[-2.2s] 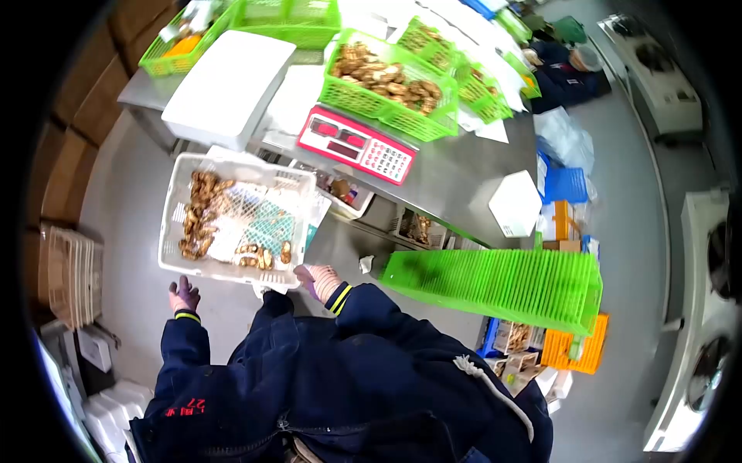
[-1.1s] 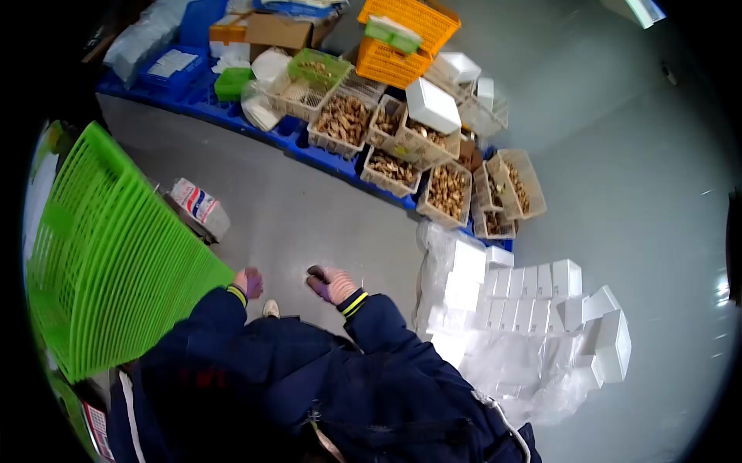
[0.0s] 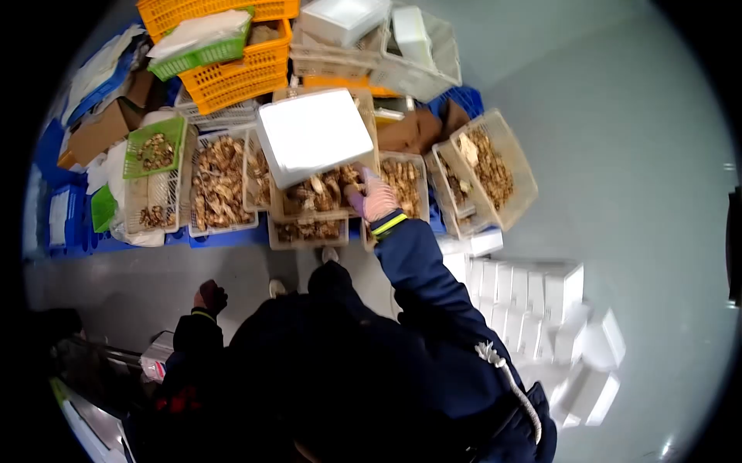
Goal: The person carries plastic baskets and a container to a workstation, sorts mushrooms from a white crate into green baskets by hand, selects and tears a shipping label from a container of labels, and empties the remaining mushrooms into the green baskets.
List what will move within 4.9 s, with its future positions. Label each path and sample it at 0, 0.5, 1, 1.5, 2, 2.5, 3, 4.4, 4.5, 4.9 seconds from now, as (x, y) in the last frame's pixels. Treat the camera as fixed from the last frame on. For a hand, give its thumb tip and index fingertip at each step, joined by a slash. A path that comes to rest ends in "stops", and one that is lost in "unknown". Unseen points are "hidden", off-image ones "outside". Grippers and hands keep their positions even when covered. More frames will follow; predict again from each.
white foam box: (344, 17) (348, 5) (369, 4) (132, 58) hidden hidden hidden outside stops
left hand: (225, 301)/(223, 301) (259, 309)/(259, 314) (274, 319)/(274, 320) (276, 383)/(277, 383) outside outside outside outside outside outside
right hand: (349, 188)/(357, 165) (348, 27)/(360, 14) (362, 32)/(372, 27) (180, 132)/(189, 110) unknown

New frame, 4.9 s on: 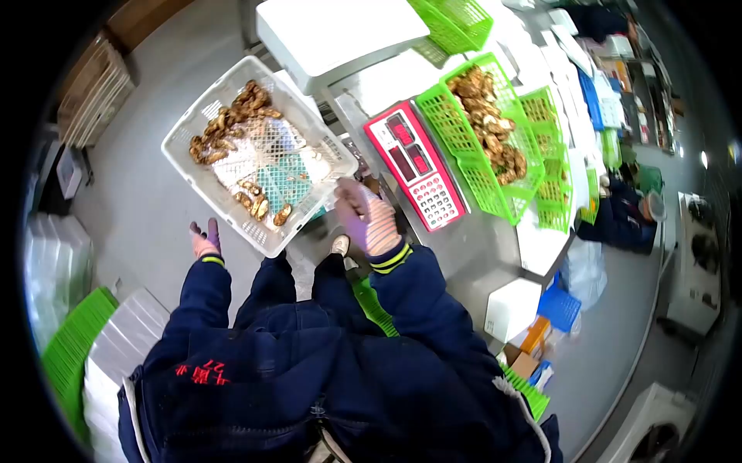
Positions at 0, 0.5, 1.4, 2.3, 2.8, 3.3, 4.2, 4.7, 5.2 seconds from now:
green basket of mushrooms: (483, 133) (483, 133) (564, 200) (567, 243) (557, 245) (557, 245) hidden hidden hidden
left hand: (214, 218)/(194, 222) (240, 178)/(227, 165) (586, 153)/(593, 141) (476, 188)/(469, 176) (437, 202)/(434, 191) (242, 206)/(260, 214) (52, 296)/(46, 285) unknown
right hand: (344, 209)/(346, 190) (530, 208)/(522, 213) (544, 260)/(544, 253) (550, 266)/(558, 271) (546, 248)/(533, 243) (271, 248)/(246, 221) unknown

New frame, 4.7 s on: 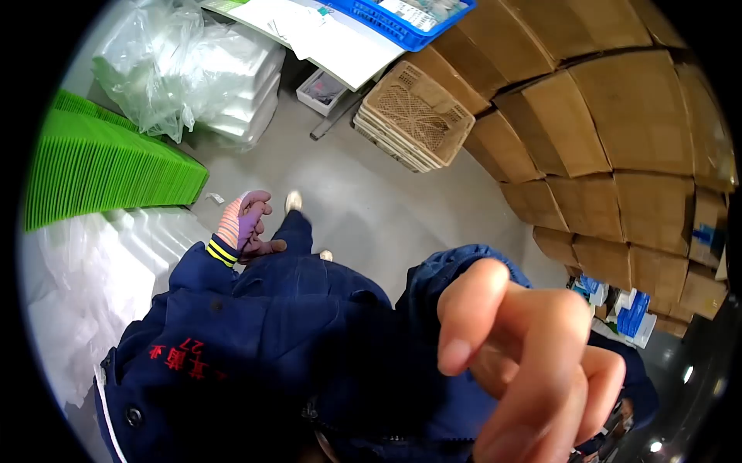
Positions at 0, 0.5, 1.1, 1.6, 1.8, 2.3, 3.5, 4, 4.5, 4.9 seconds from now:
clipped stack of shipping labels: (408, 13) (408, 13) (401, 12) outside outside outside outside stops
left hand: (265, 206)/(269, 196) (320, 81)/(328, 47) (371, 22)/(363, 6) outside outside outside (379, 6)/outside outside outside outside
right hand: (483, 462)/(520, 445) (456, 7)/(457, 7) (422, 14)/(420, 11) outside outside outside stops

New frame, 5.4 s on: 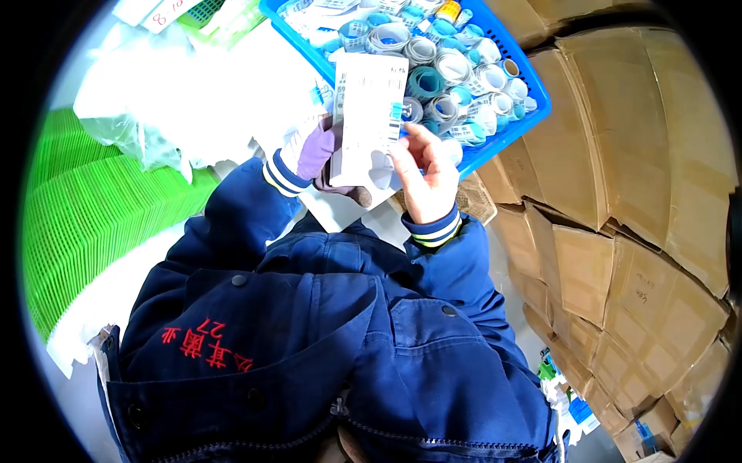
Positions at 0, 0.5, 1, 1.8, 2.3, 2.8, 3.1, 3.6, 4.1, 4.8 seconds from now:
clipped stack of shipping labels: (369, 119) (387, 129) (378, 127) (381, 127) (425, 136) (427, 208) (416, 260) hidden hidden hidden
single shipping label: hidden hidden hidden hidden (469, 170) (418, 305) (369, 397) outside outside outside
left hand: (350, 130)/(371, 118) (363, 133)/(367, 88) (357, 125)/(375, 120) (371, 133)/(381, 123) (417, 150)/(417, 139) (409, 260)/(450, 246) (367, 361)/(382, 369) (280, 443)/(281, 439) outside outside
right hand: (394, 154)/(405, 131) (418, 132)/(412, 122) (411, 135)/(406, 124) (432, 134)/(452, 114) (479, 174)/(490, 164) (434, 282)/(449, 277) (379, 369)/(387, 364) (277, 441)/(278, 440) (228, 460)/(229, 460) outside

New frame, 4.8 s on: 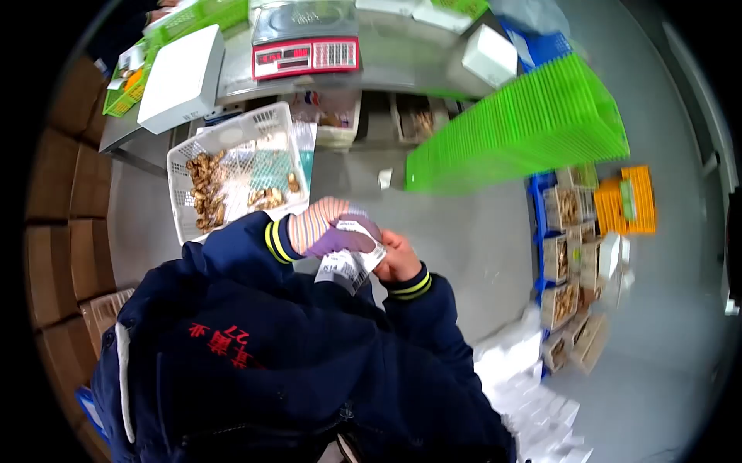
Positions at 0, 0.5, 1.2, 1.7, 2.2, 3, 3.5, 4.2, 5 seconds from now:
single shipping label: (351, 257) (442, 84) (395, 9) (377, 4) outside (377, 2) hidden hidden hidden
left hand: (365, 250)/(374, 242) (417, 92)/(416, 91) (382, 9)/(371, 11) (376, 15)/(365, 18) (371, 16)/(363, 17) (310, 114)/(292, 116) (193, 303)/(192, 302) (139, 409)/(142, 405) (106, 419)/(110, 422)
right hand: (366, 243)/(362, 241) (424, 100)/(422, 94) (395, 11)/(394, 12) (381, 3)/(379, 5) (380, 7)/(378, 4) (360, 63)/(354, 60) (189, 248)/(186, 256) (112, 364)/(114, 370) (98, 407)/(94, 402)

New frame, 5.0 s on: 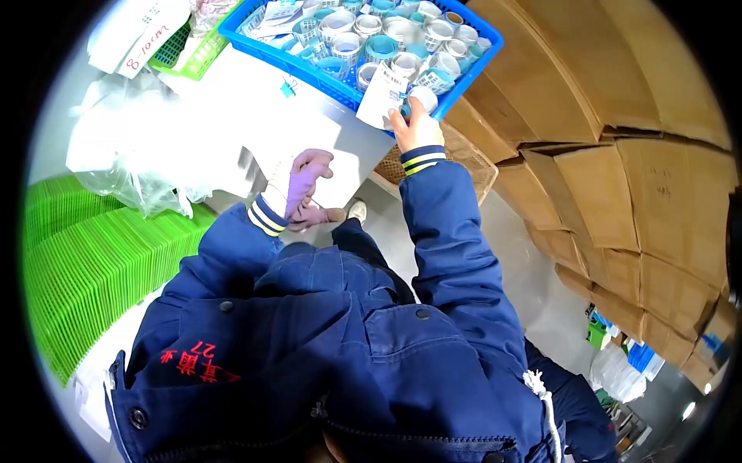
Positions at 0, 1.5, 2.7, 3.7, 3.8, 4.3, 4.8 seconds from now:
clipped stack of shipping labels: (383, 97) (343, 33) (337, 36) (332, 59) (332, 61) (331, 53) (336, 56)
left hand: (336, 202)/(329, 163) (342, 103)/(345, 84) (328, 70)/(335, 80) (328, 103)/(333, 86) (328, 87)/(334, 88) (322, 87)/(332, 86) (315, 93)/(329, 94)
right hand: (393, 115)/(413, 102) (378, 99)/(395, 84) (407, 99)/(400, 86) (365, 111)/(389, 81) (364, 109)/(382, 90) (393, 93)/(381, 87) (393, 91)/(383, 93)

